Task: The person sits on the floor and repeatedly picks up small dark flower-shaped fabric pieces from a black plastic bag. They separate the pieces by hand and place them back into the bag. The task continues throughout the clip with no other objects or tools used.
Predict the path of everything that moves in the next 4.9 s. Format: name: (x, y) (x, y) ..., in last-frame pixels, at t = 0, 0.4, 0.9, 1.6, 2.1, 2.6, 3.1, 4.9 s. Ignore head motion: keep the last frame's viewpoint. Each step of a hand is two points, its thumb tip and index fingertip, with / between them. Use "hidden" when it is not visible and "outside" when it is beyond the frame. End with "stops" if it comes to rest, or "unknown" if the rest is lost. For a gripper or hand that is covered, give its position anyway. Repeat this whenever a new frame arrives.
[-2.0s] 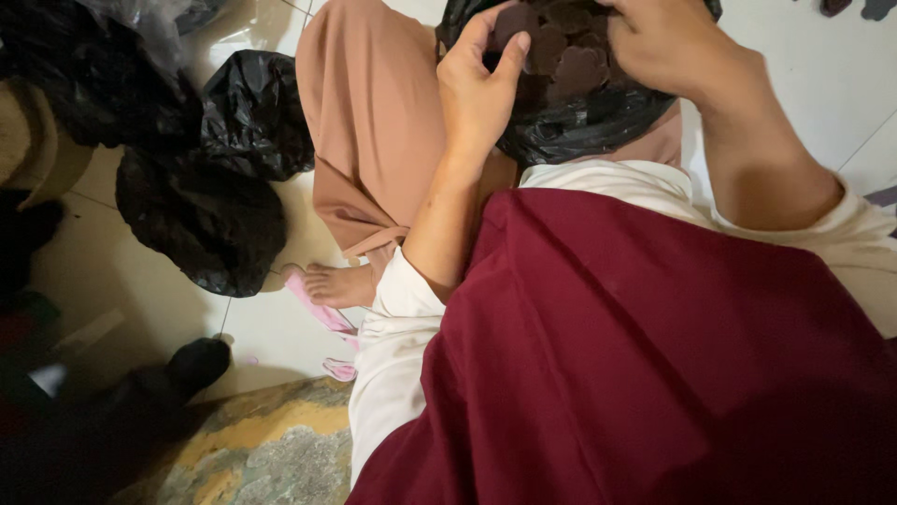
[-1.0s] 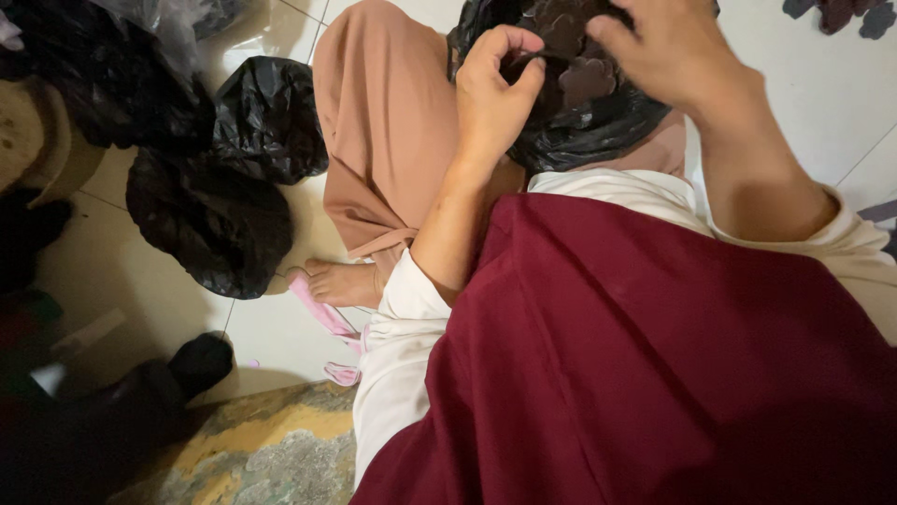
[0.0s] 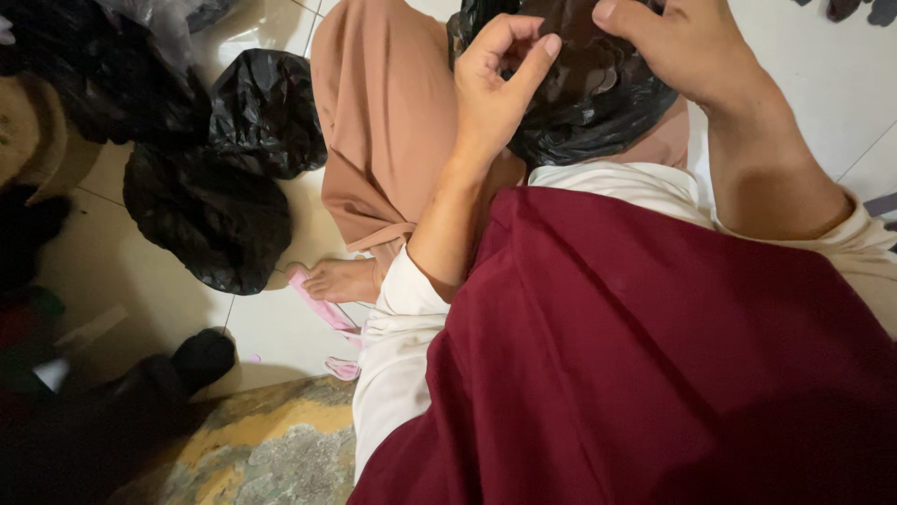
left hand: (556, 40)/(550, 29) (540, 39)/(515, 22) (542, 34)/(540, 37) (551, 38)/(549, 27) (553, 45)/(551, 32) (551, 46)/(543, 39) (555, 29)/(559, 24) (539, 12)/outside
right hand: (607, 14)/(611, 21) (606, 14)/(614, 21) (587, 43)/(597, 22) (579, 42)/(579, 31) (583, 39)/(578, 40) (573, 44)/(570, 43) (570, 45)/(576, 44) unknown

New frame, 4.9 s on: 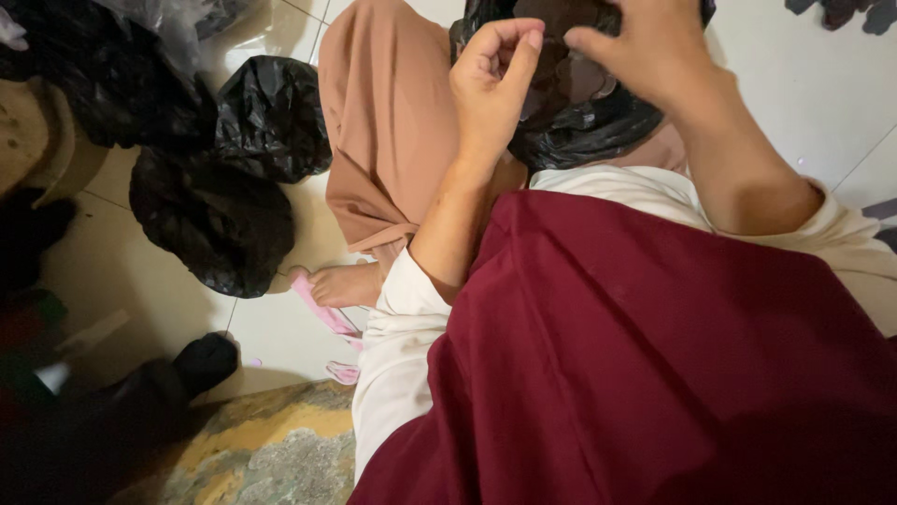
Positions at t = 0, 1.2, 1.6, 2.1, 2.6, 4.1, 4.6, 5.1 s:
left hand: (540, 21)/(543, 8) (498, 4)/(502, 6) (523, 17)/(516, 6) (512, 11)/outside (541, 19)/(528, 8) (544, 35)/(544, 28) (547, 34)/(546, 24) (538, 25)/(542, 18)

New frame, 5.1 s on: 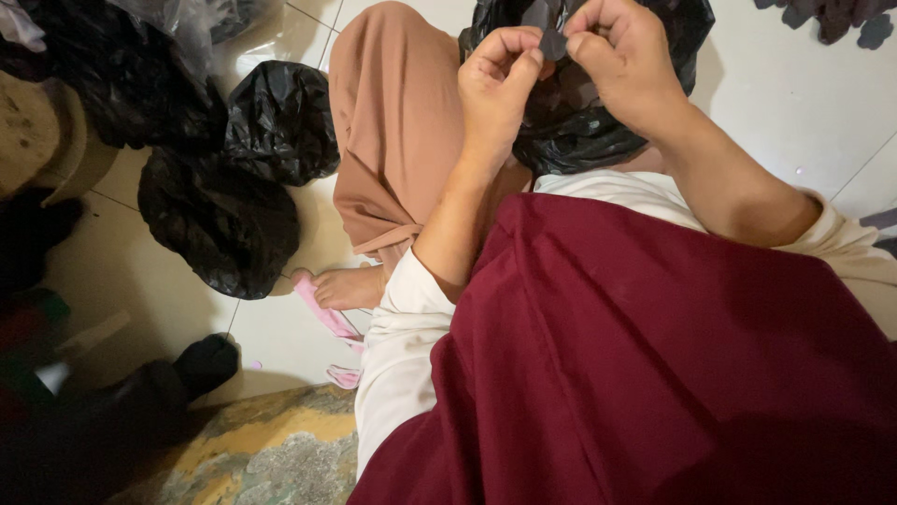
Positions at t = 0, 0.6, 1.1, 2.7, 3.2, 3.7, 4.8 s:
dark gray fabric flower piece: (552, 42) (554, 33) (557, 23) hidden hidden hidden hidden
left hand: (543, 36)/(546, 29) (546, 32)/(551, 32) (523, 25)/(546, 19) (540, 38)/(525, 16) (508, 72)/outside (506, 66)/outside (542, 55)/outside
right hand: (569, 39)/(567, 39) (565, 36)/(566, 34) (591, 11)/(572, 19) unknown

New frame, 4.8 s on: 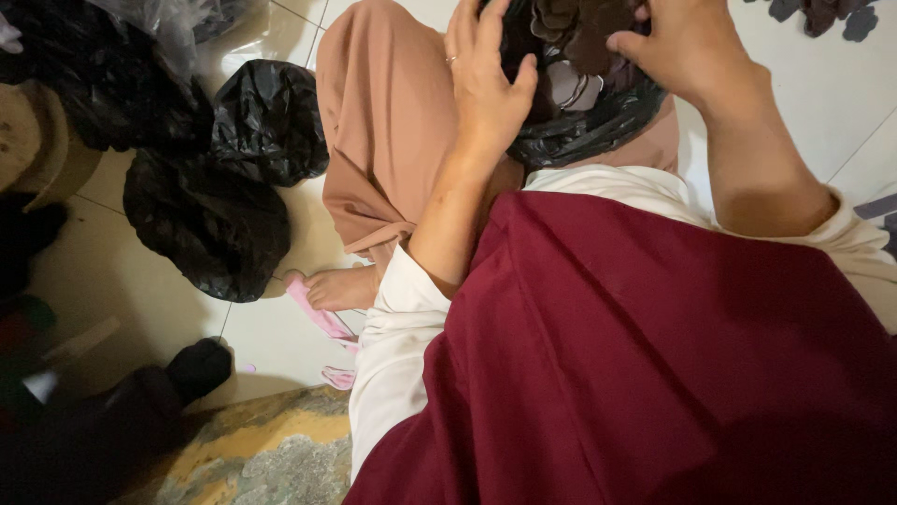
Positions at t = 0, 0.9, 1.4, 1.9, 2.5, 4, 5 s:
dark fabric flower piece: hidden (597, 72) (599, 75) (565, 98) (575, 126) (562, 114) (433, 62)
left hand: (532, 51)/outside (576, 111)/(563, 103) (570, 126)/(565, 126) (556, 121)/(546, 123) (559, 139)/(547, 147) (553, 138)/(549, 141) (425, 90)/(434, 90)
right hand: (617, 40)/(634, 12) (609, 77)/(609, 25) (597, 104)/(596, 30) (574, 116)/(595, 95) (581, 134)/(600, 124) (585, 115)/(577, 100) outside

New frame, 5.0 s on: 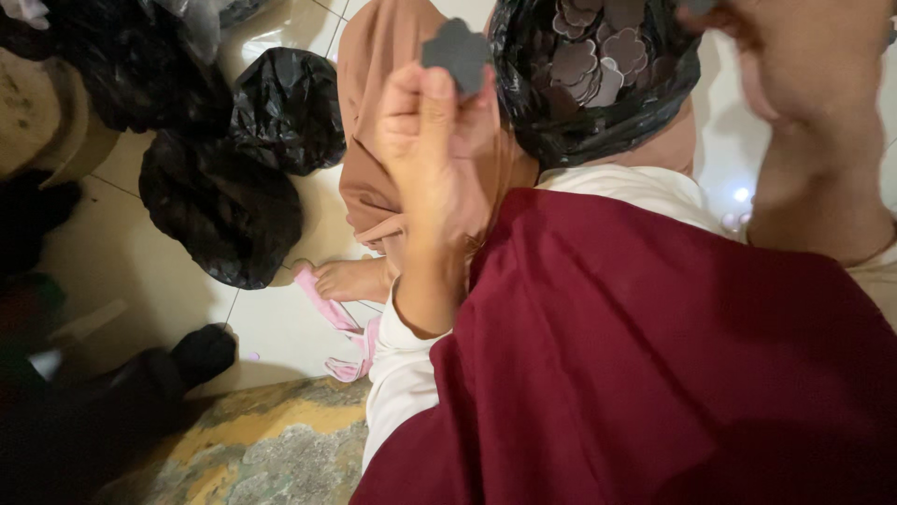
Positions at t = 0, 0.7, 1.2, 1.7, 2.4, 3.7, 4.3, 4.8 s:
dark fabric flower piece: hidden (568, 63) (585, 63) (582, 86) (582, 94) (651, 115) stops
left hand: (447, 82)/(455, 83) (569, 81)/(562, 46) (566, 73)/(563, 60) (582, 118)/(564, 95) (579, 121)/(570, 117) (590, 137)/(581, 125) stops

